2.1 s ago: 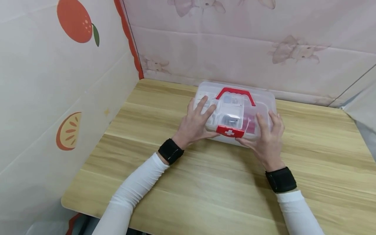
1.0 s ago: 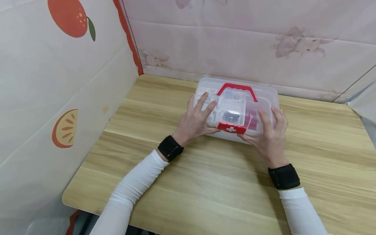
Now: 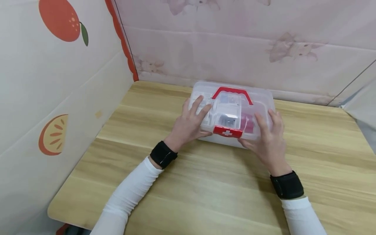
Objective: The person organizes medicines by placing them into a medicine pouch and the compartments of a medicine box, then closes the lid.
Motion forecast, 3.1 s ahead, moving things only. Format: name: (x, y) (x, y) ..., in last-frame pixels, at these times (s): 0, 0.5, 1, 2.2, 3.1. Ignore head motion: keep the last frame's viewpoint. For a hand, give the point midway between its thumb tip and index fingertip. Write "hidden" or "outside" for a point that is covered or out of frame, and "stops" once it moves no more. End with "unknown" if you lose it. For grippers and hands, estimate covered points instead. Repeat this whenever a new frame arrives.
translucent first-aid box with red handle: (231, 114) (232, 114) (230, 113) (214, 100) (210, 92)
left hand: (209, 120) (207, 121) (206, 119) (194, 105) (191, 97)
right hand: (245, 126) (246, 130) (245, 127) (230, 109) (226, 99)

